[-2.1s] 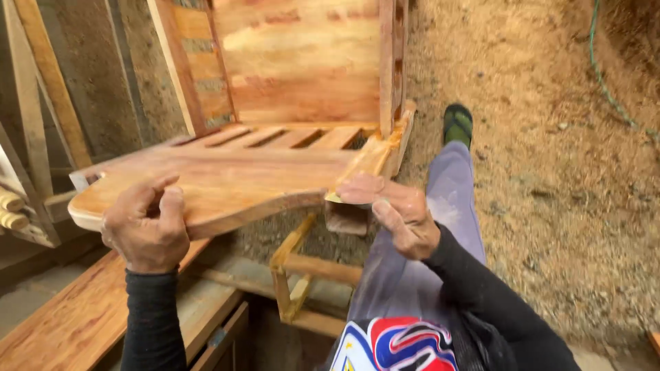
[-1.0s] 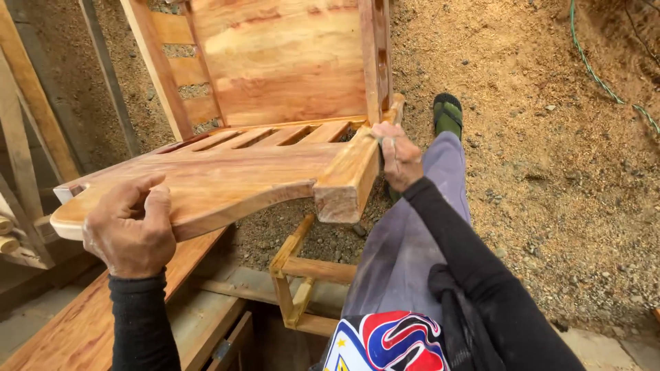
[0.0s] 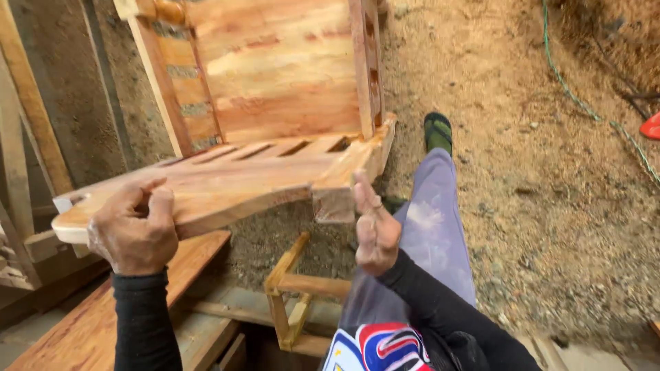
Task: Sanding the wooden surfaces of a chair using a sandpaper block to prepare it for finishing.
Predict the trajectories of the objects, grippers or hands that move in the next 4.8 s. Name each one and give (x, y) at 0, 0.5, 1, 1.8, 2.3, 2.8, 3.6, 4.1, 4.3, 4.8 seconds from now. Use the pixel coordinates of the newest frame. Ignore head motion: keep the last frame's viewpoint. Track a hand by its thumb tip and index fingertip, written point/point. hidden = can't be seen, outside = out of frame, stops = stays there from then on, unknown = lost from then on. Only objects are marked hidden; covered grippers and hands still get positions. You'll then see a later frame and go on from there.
wooden armchair: (263, 134) (250, 146) (257, 138) (257, 134) (258, 145) (272, 137) (269, 114) (265, 101) (261, 105) (251, 105)
folded sandpaper piece: (357, 196) (353, 194) (366, 185) (374, 147) (373, 156) (407, 132) (377, 131) (370, 117) (382, 124) (379, 122)
left hand: (160, 188)/(159, 181) (163, 186)/(163, 176) (158, 178)/(160, 172) (158, 179)/(157, 171) (154, 180)/(160, 175) (154, 179)/(160, 172) (173, 174)/(173, 161) (184, 180)/(182, 168) (187, 181)/(185, 171) (198, 184)/(190, 179)
right hand: (370, 202)/(364, 174) (368, 213)/(360, 178) (377, 199)/(371, 168) (377, 161)/(372, 139) (379, 159)/(375, 140) (405, 146)/(404, 154) (390, 126)/(378, 119) (384, 121)/(371, 116) (393, 124)/(392, 126) (381, 119)/(383, 123)

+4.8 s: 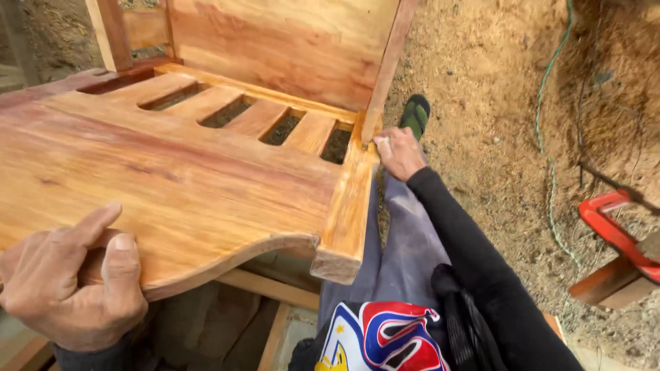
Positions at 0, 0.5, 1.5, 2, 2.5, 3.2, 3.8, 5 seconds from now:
wooden armchair: (232, 113) (223, 107) (191, 164) (155, 157) (160, 168) (176, 193) (185, 199) (151, 205)
folded sandpaper piece: (377, 142) (378, 146) (330, 237) (299, 294) (318, 285) (355, 264) (356, 229) (391, 268)
left hand: (120, 235)/(107, 218) (120, 244)/(114, 219) (100, 252)/(103, 224) (66, 231)/(76, 214) (84, 238)/(86, 224) (113, 261)/(123, 261) (106, 274)/(123, 283) outside
right hand: (380, 142)/(380, 144) (383, 146)/(374, 143) (354, 235)/(326, 220) (316, 300)/(298, 265) (316, 295)/(315, 260) (346, 269)/(350, 239) (339, 221)/(353, 205) (435, 263)/(404, 254)

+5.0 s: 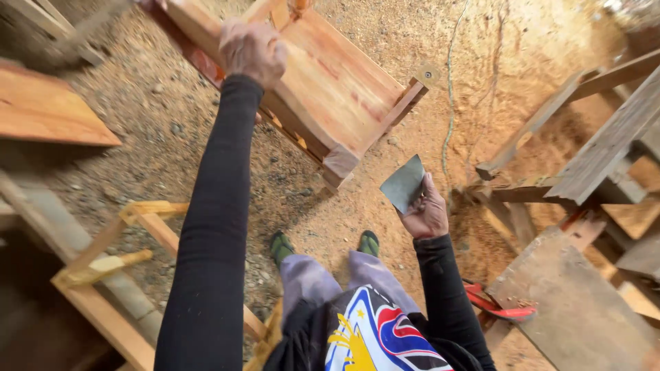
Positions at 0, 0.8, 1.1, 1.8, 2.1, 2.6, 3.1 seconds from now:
wooden armchair: (309, 88) (390, 88) (368, 94) (373, 81) (360, 79) (366, 80) (366, 74)
folded sandpaper piece: (403, 183) (339, 184) (365, 159) (355, 128) (367, 173) (346, 133) (352, 151)
left hand: (283, 44)/(280, 42) (350, 177)/(335, 162) (376, 155)/(351, 130) (376, 138)/(354, 109) (377, 178)/(361, 153) (355, 147)/(342, 133) (360, 161)/(346, 146)
right hand: (431, 177)/(417, 172) (381, 178)/(383, 151) (348, 156)/(351, 135) (353, 146)/(348, 126) (356, 134)/(344, 126) (340, 162)/(346, 135) (337, 169)/(347, 136)

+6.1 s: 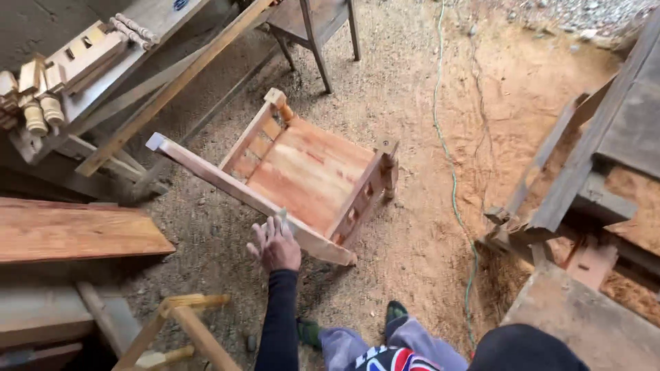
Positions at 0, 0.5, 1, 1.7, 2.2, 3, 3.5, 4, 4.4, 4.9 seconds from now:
folded sandpaper piece: (280, 222) (269, 227) (277, 225) (289, 222) (302, 215) (302, 240) (300, 234) (285, 252) (283, 250) (295, 242)
left hand: (290, 225)/(281, 213) (278, 231)/(265, 218) (286, 233)/(277, 225) (298, 236)/(288, 221) (308, 228)/(299, 211) (298, 251)/(306, 232) (296, 249)/(303, 232) (280, 254)/(291, 240) (275, 257)/(286, 242) (287, 259)/(295, 237)

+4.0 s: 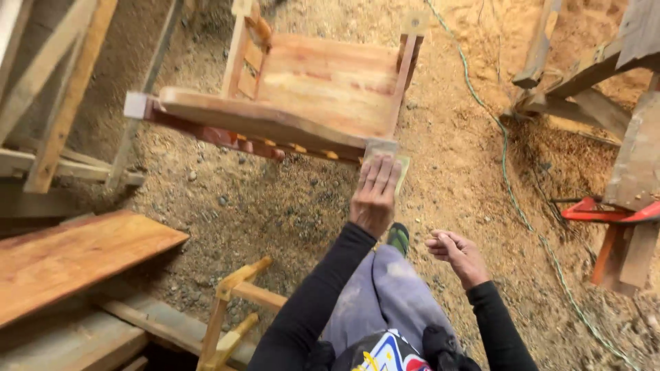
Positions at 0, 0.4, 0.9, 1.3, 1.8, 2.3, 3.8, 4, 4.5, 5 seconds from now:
wooden armchair: (304, 98) (304, 98) (313, 97) (315, 105) (314, 106) (311, 110) (312, 110) (315, 107) (312, 113) (315, 113)
folded sandpaper piece: (393, 171) (391, 170) (403, 154) (398, 180) (393, 167) (349, 154) (357, 159) (357, 158) (355, 156) (353, 171)
left hand: (386, 177)/(397, 154) (384, 182)/(393, 159) (400, 177)/(402, 148) (394, 189)/(397, 163) (390, 185)/(394, 159) (349, 174)/(345, 147) (367, 167)/(366, 144) (368, 169)/(366, 147) (370, 167)/(366, 146) (365, 187)/(360, 159)
right hand: (445, 231)/(434, 229) (422, 190)/(409, 191) (410, 170)/(399, 165) (408, 159)/(394, 149) (388, 171)/(392, 163) (405, 168)/(397, 166) (403, 170)/(396, 163) (404, 169)/(396, 161) stops

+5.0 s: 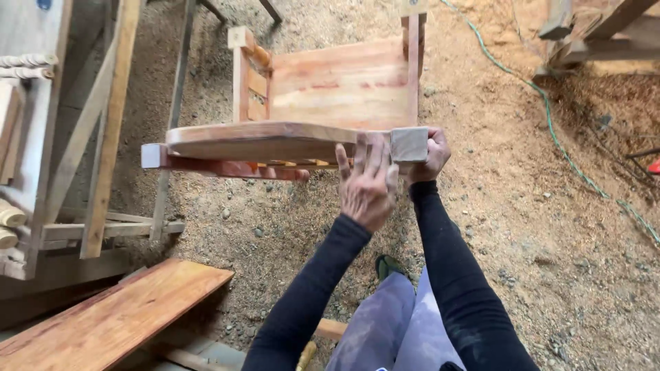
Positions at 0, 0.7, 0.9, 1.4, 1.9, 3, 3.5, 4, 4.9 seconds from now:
wooden armchair: (318, 113) (304, 110) (295, 117) (298, 127) (288, 116) (291, 112) (261, 113) (224, 115) (215, 117)
folded sandpaper piece: (373, 153) (399, 181) (263, 149) (215, 124) (239, 134) (157, 137) (201, 141) (197, 146) (210, 156)
left hand: (391, 167)/(379, 138) (418, 198)/(416, 171) (298, 187)/(299, 174) (232, 116)/(215, 107) (244, 141)/(243, 131) (144, 144)/(165, 132) (200, 147)/(204, 130) (204, 152)/(196, 132) (204, 166)/(201, 143)
right hand: (428, 136)/(419, 132) (450, 105)/(419, 111) (380, 118)/(396, 113) (367, 120)/(376, 111) (365, 108)/(379, 118) (375, 103)/(365, 117) (290, 115)/(312, 121) (237, 115)/(253, 123) (214, 119)/(232, 125)

